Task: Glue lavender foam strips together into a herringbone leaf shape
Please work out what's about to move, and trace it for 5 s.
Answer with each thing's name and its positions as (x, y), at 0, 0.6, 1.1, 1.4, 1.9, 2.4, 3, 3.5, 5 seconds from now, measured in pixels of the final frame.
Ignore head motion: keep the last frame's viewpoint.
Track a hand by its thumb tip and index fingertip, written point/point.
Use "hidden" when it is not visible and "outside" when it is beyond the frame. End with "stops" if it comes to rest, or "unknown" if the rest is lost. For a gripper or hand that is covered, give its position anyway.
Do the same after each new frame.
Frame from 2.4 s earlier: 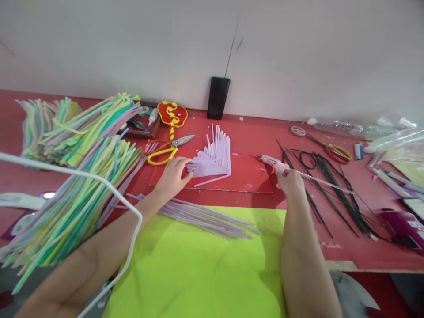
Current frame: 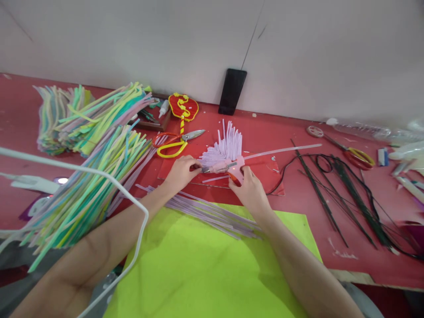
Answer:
pink hot glue gun: (232, 167) (233, 167) (233, 166) (234, 166) (232, 167) (234, 167) (237, 167) (240, 168) (249, 166)
right hand: (231, 179)/(236, 173) (233, 179)/(236, 174) (233, 179)/(237, 173) (234, 179)/(237, 173) (234, 179)/(236, 173) (236, 180)/(238, 173) (238, 180)/(241, 173) (240, 180)/(242, 173) (249, 180)/(253, 174)

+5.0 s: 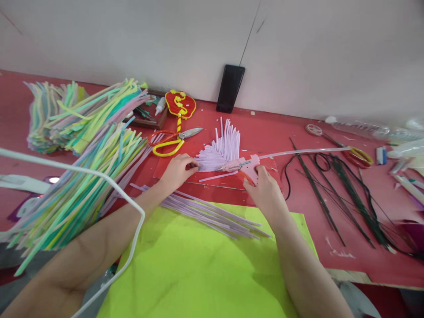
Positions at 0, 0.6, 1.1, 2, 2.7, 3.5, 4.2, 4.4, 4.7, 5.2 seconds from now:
pink hot glue gun: (246, 165) (251, 165) (251, 165) (252, 166) (258, 166) (265, 165) (267, 167) (264, 166) (263, 166) (260, 165)
right hand: (247, 179)/(250, 173) (253, 179)/(256, 170) (253, 179)/(255, 170) (254, 180)/(257, 171) (259, 181)/(262, 172) (264, 182)/(269, 172) (268, 183)/(271, 174) (266, 182)/(269, 174) (263, 182)/(267, 173) (262, 181)/(264, 173)

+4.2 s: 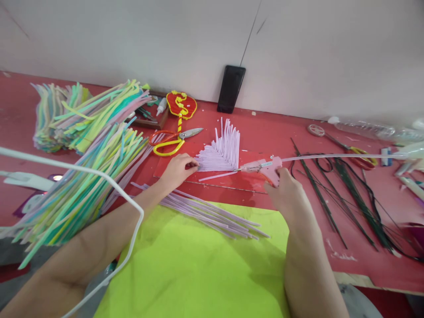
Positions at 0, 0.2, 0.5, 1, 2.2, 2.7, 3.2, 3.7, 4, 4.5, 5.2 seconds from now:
pink hot glue gun: (266, 167) (264, 166) (263, 166) (260, 165) (280, 164) (278, 167) stops
right hand: (268, 183)/(271, 174) (265, 182)/(269, 174) (263, 182)/(267, 173) (262, 181)/(264, 173) (269, 169)/(283, 166) (245, 169)/(243, 165) (233, 171)/(228, 171) (232, 171)/(229, 171) (231, 170)/(229, 171) (236, 168)/(229, 170) (238, 170)/(229, 170)

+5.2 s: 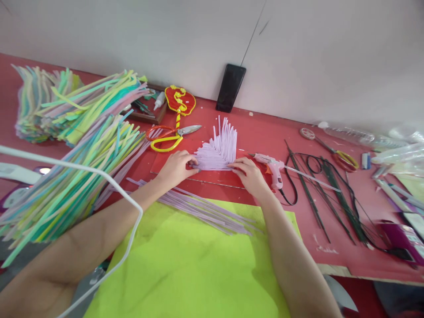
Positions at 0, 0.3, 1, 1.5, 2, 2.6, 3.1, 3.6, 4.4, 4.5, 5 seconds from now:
left hand: (197, 170)/(196, 166) (197, 170)/(196, 166) (197, 170)/(196, 166) (202, 170)/(197, 165) (201, 169)/(196, 165) (207, 178)/(208, 163) (210, 190)/(211, 170) (209, 193)/(209, 170) (208, 191)/(207, 171) stops

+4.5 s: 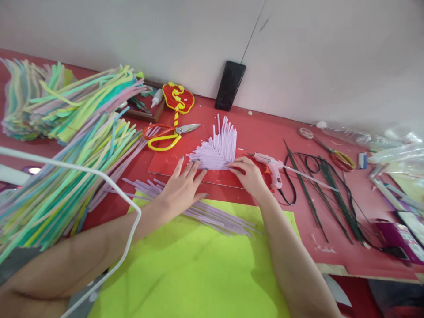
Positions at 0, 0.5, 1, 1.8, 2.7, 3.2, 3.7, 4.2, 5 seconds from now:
left hand: (206, 192)/(205, 170) (205, 192)/(204, 170) (201, 175)/(203, 167) (212, 160)/(213, 163) (207, 160)/(209, 165) (207, 160)/(210, 166) (206, 168)/(210, 167) stops

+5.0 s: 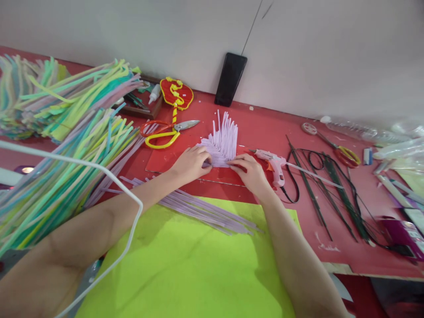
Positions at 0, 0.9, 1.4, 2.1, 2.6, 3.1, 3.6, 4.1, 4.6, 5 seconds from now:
left hand: (209, 166)/(209, 164) (209, 166)/(209, 164) (209, 166)/(211, 163) (211, 166)/(211, 164) (209, 166)/(211, 164) (208, 166)/(209, 164) (209, 166)/(210, 165) (209, 166)/(211, 165) (202, 153)/(205, 155) (204, 153)/(207, 162)
right hand: (233, 165)/(226, 165) (229, 166)/(227, 165) (227, 166)/(223, 165) (226, 167)/(224, 165) (227, 166)/(223, 165) (227, 166)/(223, 165) (227, 166)/(223, 165) (227, 166)/(223, 164) (212, 158)/(206, 159) (222, 158)/(215, 164)

